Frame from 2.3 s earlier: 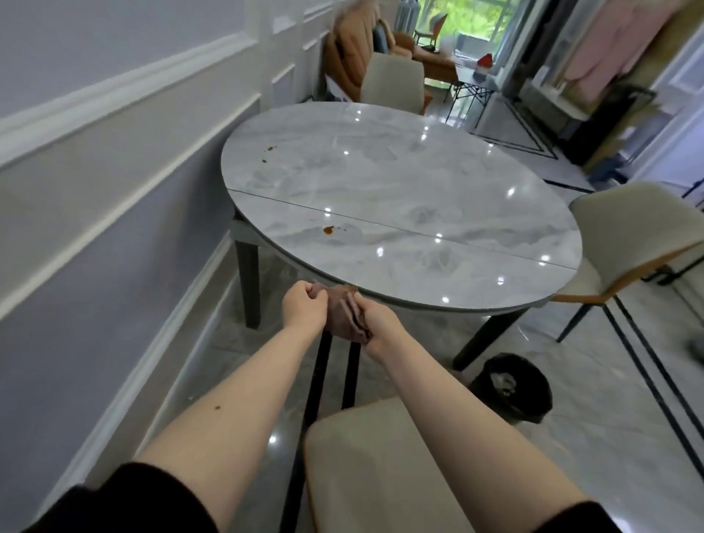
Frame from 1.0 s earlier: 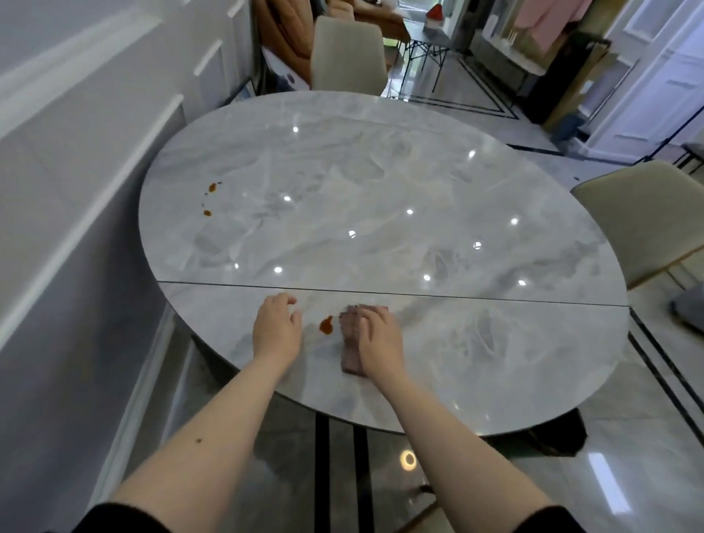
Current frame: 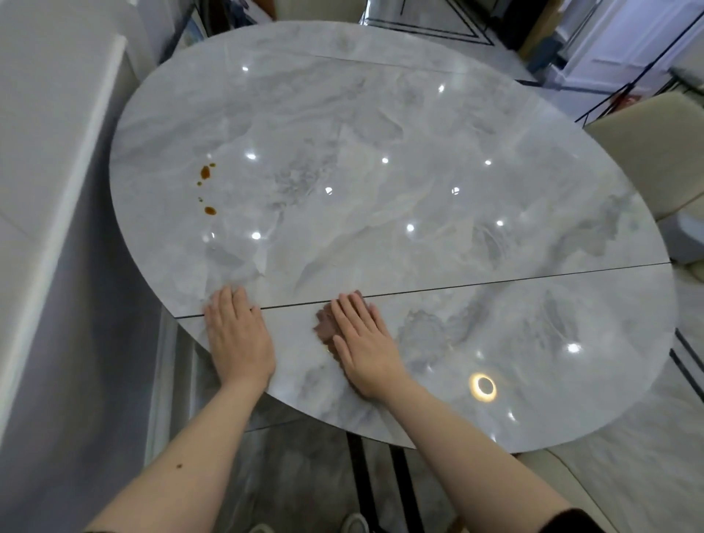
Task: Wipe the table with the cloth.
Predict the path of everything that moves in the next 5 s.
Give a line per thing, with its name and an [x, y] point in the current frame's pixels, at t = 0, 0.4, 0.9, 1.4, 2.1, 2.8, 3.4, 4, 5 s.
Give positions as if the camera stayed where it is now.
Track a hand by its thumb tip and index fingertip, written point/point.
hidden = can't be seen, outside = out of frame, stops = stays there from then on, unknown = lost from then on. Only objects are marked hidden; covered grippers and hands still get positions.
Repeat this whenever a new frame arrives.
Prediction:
brown cloth: [339, 333] [372, 287] [289, 243] [263, 175] [205, 208] [282, 266] [254, 166] [208, 203] [323, 258]
left hand: [249, 311]/[238, 295] [217, 290]/[214, 278] [171, 231]/[164, 223] [156, 216]/[150, 208] [143, 218]/[143, 205] [162, 252]/[167, 231] [162, 208]/[142, 193] [150, 209]/[146, 201] [191, 265]/[188, 252]
right hand: [337, 331]/[339, 299] [367, 282]/[390, 269] [282, 236]/[292, 217] [253, 173]/[267, 156] [213, 208]/[190, 207] [278, 250]/[267, 239] [239, 163]/[244, 144] [188, 206]/[175, 193] [305, 265]/[292, 247]

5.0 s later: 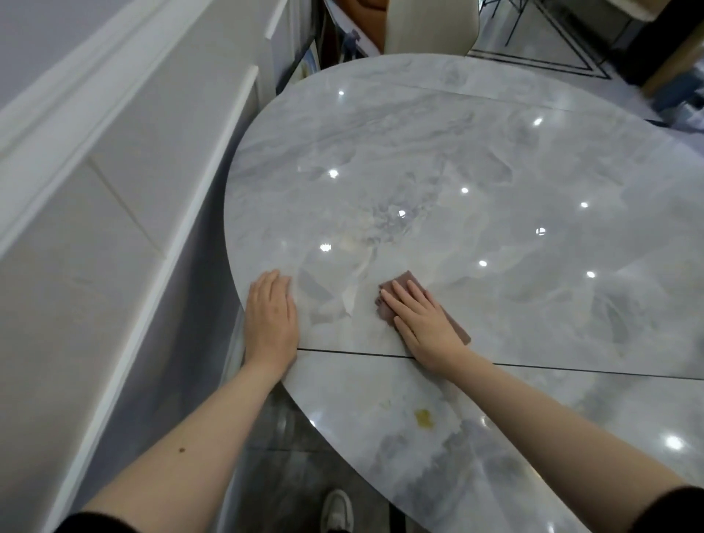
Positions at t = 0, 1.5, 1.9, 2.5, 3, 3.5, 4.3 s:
brown cloth: [416, 309] [374, 318] [308, 315] [399, 403] [388, 371] [467, 438] [493, 432]
left hand: [284, 294]/[283, 279] [270, 321]/[248, 304] [261, 335]/[240, 315] [281, 365]/[253, 345] [285, 365]/[255, 346] [345, 417]/[308, 394] [346, 417]/[310, 399]
right hand: [396, 314]/[383, 290] [375, 311]/[354, 291] [302, 317]/[276, 312] [410, 392]/[377, 394] [398, 372]/[363, 362] [495, 434]/[452, 428] [519, 434]/[479, 407]

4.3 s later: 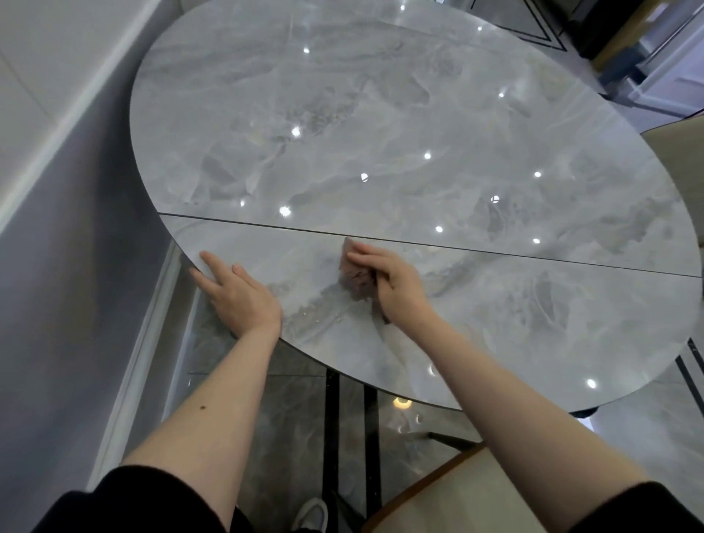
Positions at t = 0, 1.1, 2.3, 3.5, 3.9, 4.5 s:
brown cloth: [362, 278] [318, 309] [312, 335] outside hidden hidden
left hand: [232, 265]/[201, 253] [285, 338]/[311, 342] [296, 343]/[315, 349] outside outside unknown
right hand: [381, 277]/[352, 260] [319, 315]/[300, 300] [313, 339]/[293, 317] outside unknown

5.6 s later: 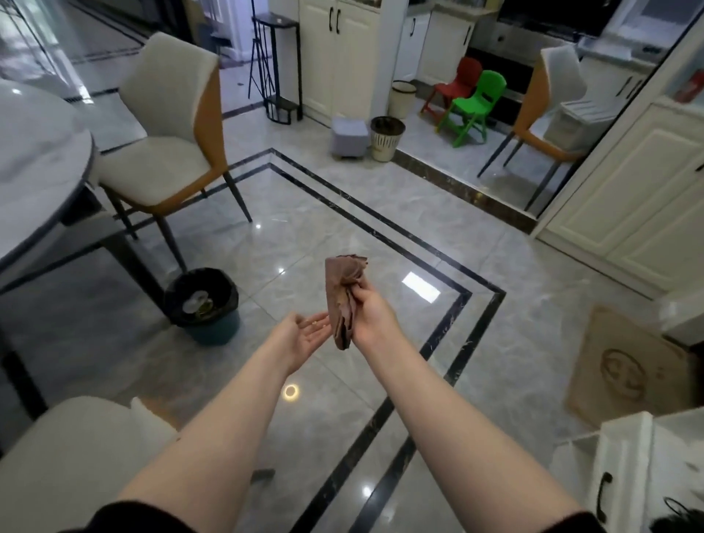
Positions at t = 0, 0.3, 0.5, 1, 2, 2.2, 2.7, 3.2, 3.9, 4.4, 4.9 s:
brown cloth: [342, 298] [285, 235] [258, 219] [207, 217] [178, 224] [169, 210] [216, 169] [363, 162] [602, 268] outside hidden
left hand: [305, 321]/[326, 317] [258, 265]/[274, 263] [231, 249]/[246, 248] [175, 249]/[190, 249] [167, 222]/[174, 224] [156, 205]/[158, 208] [202, 158]/[203, 160] [352, 149]/[349, 163] [646, 239]/[638, 262] outside unknown
right hand: [350, 286]/[344, 266] [290, 224]/[281, 212] [262, 209]/[252, 200] [207, 210]/[199, 207] [177, 216]/[173, 216] [167, 193]/[159, 203] [218, 163]/[217, 163] [364, 155]/[365, 153] [619, 255]/[627, 264] outside unknown

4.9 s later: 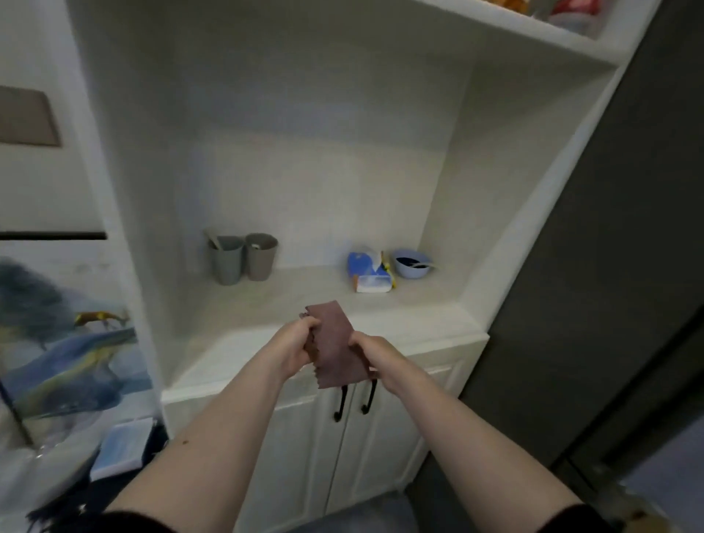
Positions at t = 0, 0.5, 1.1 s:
brown cloth: [334, 345] [431, 307] [450, 310]
left hand: [316, 326]/[325, 324] [416, 294]/[422, 293] [435, 299]/[437, 302]
right hand: [348, 342]/[345, 347] [449, 309]/[457, 302] [468, 305]/[465, 306]

